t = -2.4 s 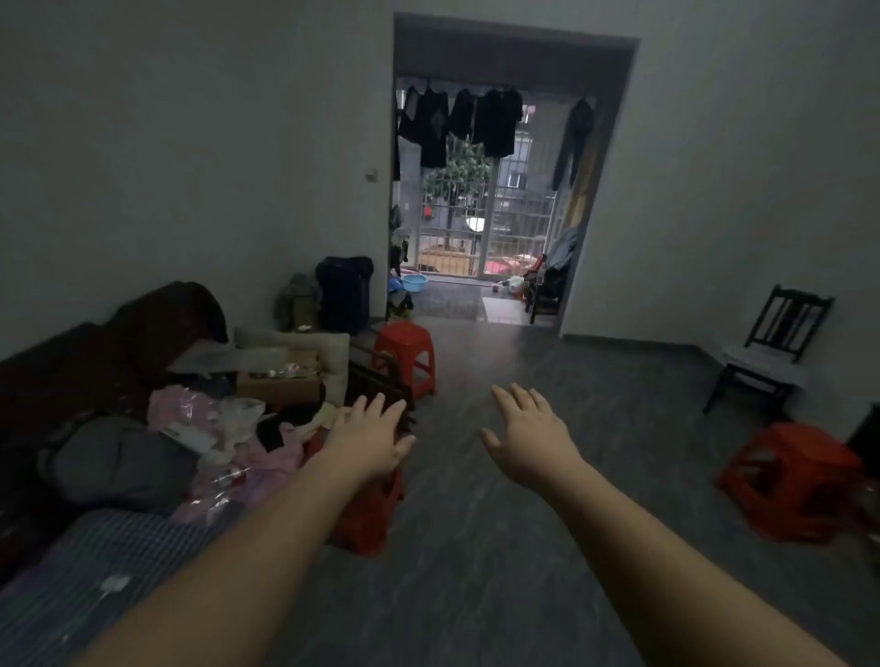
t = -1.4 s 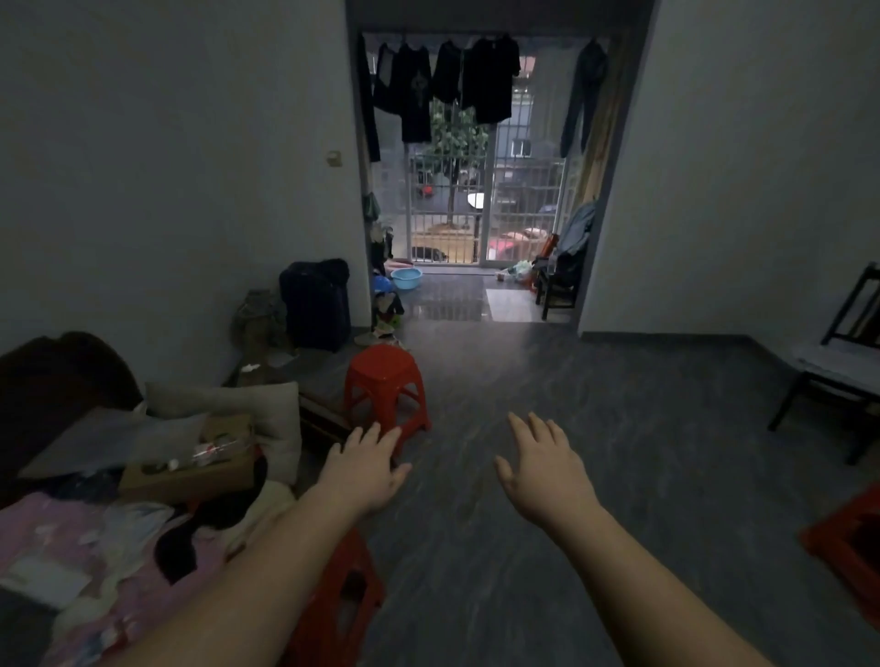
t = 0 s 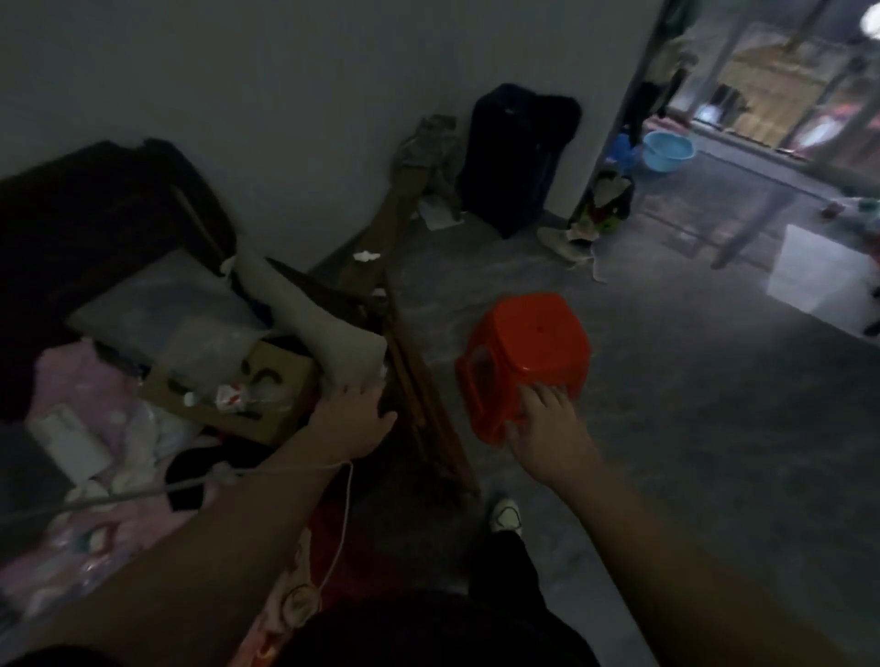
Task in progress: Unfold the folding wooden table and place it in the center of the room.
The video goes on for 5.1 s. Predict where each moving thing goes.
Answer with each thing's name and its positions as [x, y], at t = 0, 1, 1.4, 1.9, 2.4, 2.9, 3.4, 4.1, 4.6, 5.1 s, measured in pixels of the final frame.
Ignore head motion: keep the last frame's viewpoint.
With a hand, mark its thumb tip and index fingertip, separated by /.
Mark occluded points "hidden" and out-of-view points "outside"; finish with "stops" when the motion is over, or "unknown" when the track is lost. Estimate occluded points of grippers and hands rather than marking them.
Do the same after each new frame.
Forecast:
folding wooden table: [426, 402] [426, 402] [416, 407] [432, 394] [498, 444] [650, 591] outside outside outside outside
left hand: [391, 410]/[378, 385] [394, 385]/[382, 381] [400, 375]/[404, 374] [440, 365]/[442, 367] [513, 398]/[512, 400] [737, 603]/[753, 612] outside outside outside outside
right hand: [506, 422]/[520, 382] [412, 396]/[416, 393] [406, 395]/[402, 406] [447, 385]/[445, 399] [522, 421]/[512, 434] [755, 663]/outside outside outside outside outside

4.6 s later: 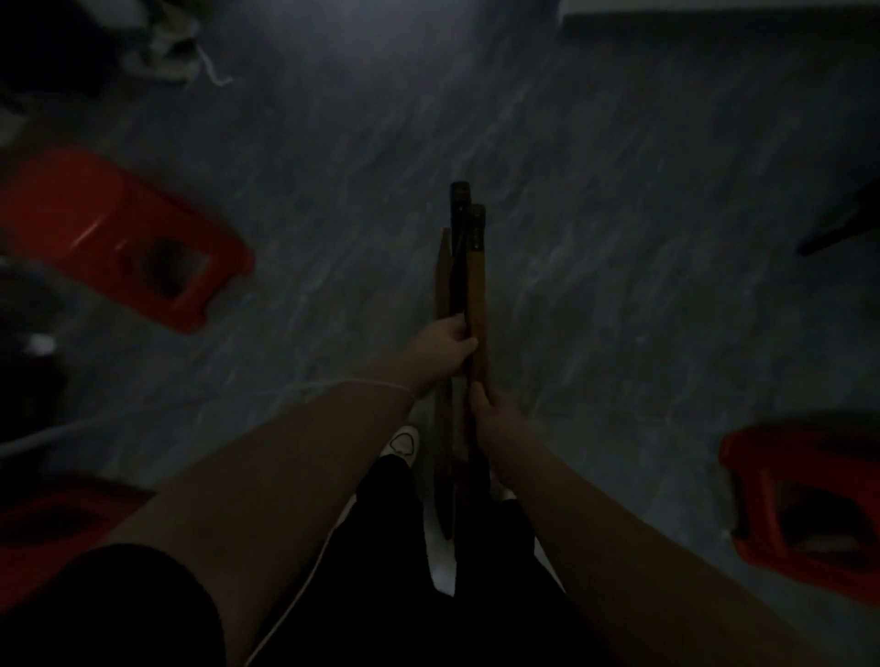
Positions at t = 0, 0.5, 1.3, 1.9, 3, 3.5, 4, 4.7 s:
folding wooden table: [463, 358] [454, 351] [461, 354] [461, 357] [461, 357] [461, 357] [468, 372] [478, 375]
left hand: [471, 346]/[480, 343] [451, 335]/[455, 335] [463, 346]/[464, 343] [446, 387]/[445, 365] [409, 659]/[401, 598] [441, 541]/[432, 504] [461, 479]/[450, 450] [458, 485]/[444, 451]
right hand: [475, 382]/[461, 386] [457, 364]/[447, 377] [466, 379]/[458, 384] [483, 395]/[481, 382] outside/[531, 623] [491, 548]/[498, 511] [469, 477]/[475, 450] [507, 484]/[516, 451]

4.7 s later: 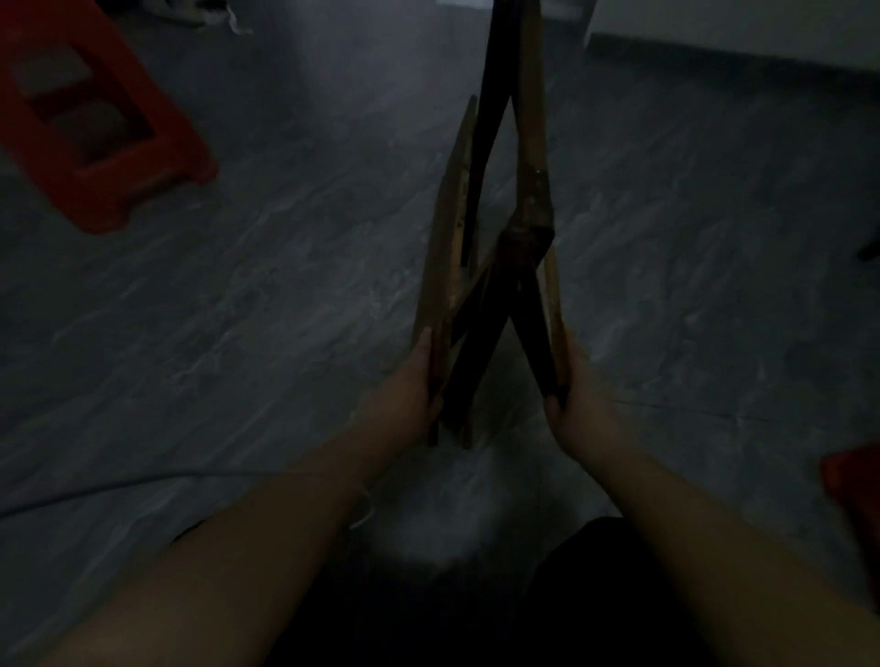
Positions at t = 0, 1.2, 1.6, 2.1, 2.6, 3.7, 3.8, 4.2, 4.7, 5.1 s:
folding wooden table: [495, 254] [474, 165] [474, 126] [488, 122] [542, 107] [529, 180] [526, 185] [523, 199] [523, 204] [529, 212]
left hand: [451, 385]/[432, 331] [231, 324]/[267, 228] [174, 271]/[245, 175] [251, 241]/[305, 136] [317, 248]/[374, 126] [375, 350]/[434, 236] [373, 351]/[435, 246] [400, 369]/[433, 279] [411, 397]/[431, 294] [444, 406]/[453, 311]
right hand: [543, 390]/[564, 327] [659, 362]/[663, 257] [718, 305]/[679, 197] [663, 290]/[621, 175] [742, 294]/[702, 156] [658, 373]/[629, 266] [643, 390]/[622, 275] [612, 417]/[613, 316] [615, 427]/[614, 319] [611, 422]/[610, 330]

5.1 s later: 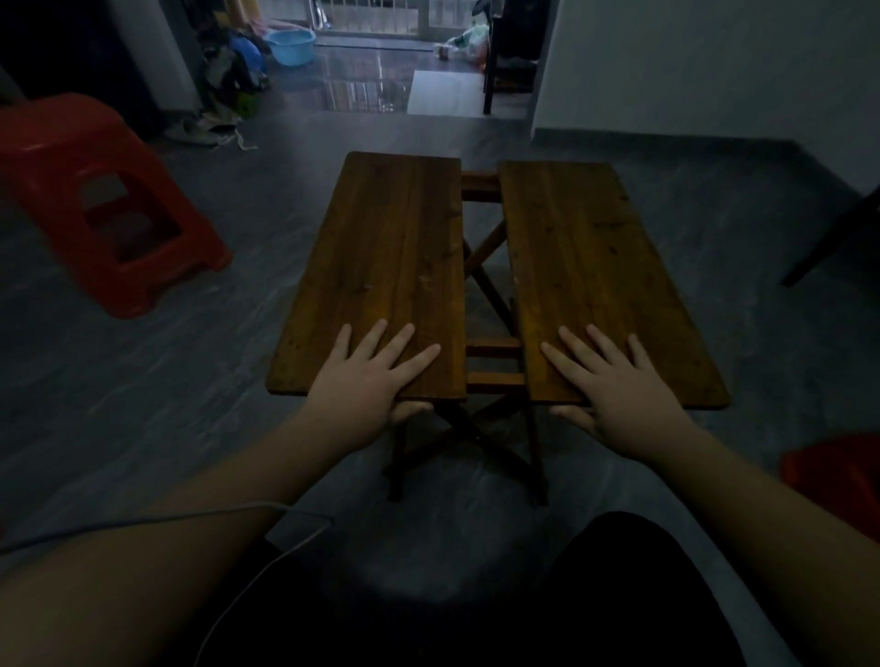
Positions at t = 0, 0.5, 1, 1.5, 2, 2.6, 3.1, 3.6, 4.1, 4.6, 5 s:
folding wooden table: [488, 270] [501, 291] [508, 299] [510, 292] [507, 293] [505, 271] [502, 253] [496, 231] [495, 220] [498, 230] [498, 230]
left hand: [435, 399]/[437, 337] [473, 417]/[476, 361] [487, 424]/[486, 373] [491, 416]/[487, 364] [463, 434]/[489, 370] [473, 399]/[488, 341] [470, 371]/[488, 317] [462, 336]/[480, 289] [470, 318]/[483, 275] [487, 293]/[488, 280] [483, 252]/[466, 221]
right hand: [550, 400]/[546, 342] [537, 416]/[536, 367] [536, 430]/[536, 380] [540, 423]/[538, 372] [565, 435]/[534, 371] [567, 407]/[533, 345] [569, 381]/[533, 318] [552, 346]/[521, 289] [550, 320]/[520, 271] [545, 317]/[521, 277] [524, 242]/[523, 218]

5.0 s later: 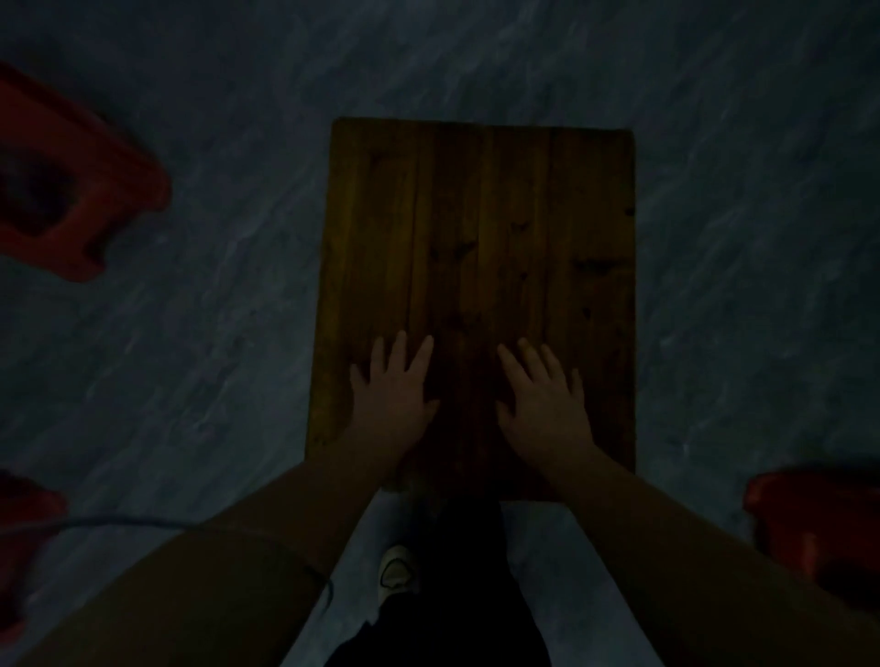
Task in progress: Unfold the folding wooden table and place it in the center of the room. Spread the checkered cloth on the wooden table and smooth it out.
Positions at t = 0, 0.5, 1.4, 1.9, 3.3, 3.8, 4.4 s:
left hand: [441, 396]/[425, 334] [443, 368]/[433, 290] [271, 286]/[267, 115] unknown
right hand: [493, 399]/[503, 343] [496, 366]/[522, 297] [855, 413]/outside unknown

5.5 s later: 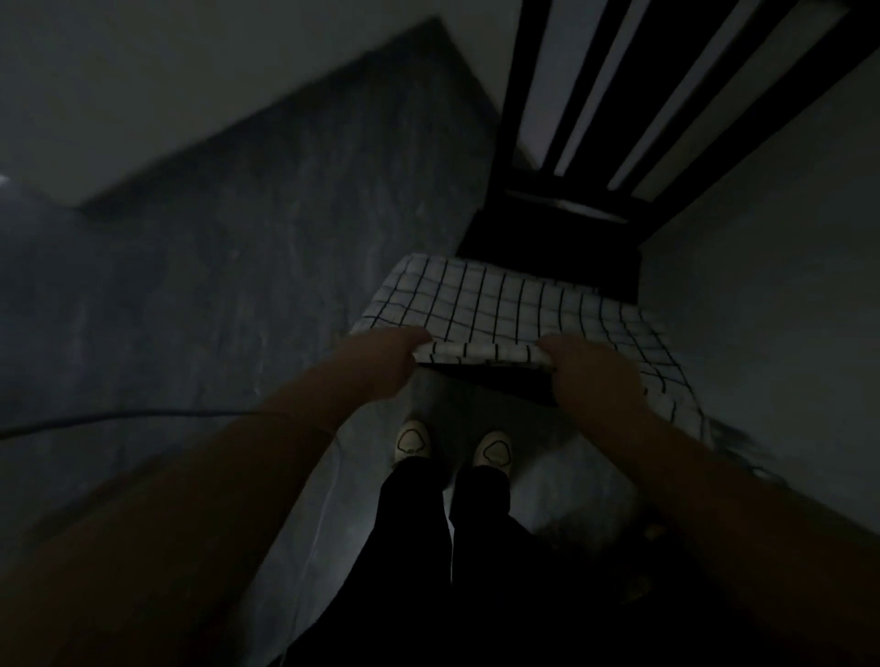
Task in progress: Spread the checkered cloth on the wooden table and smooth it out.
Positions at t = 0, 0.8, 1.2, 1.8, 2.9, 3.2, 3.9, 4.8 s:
white checkered cloth: [516, 323] outside hidden hidden hidden hidden hidden hidden

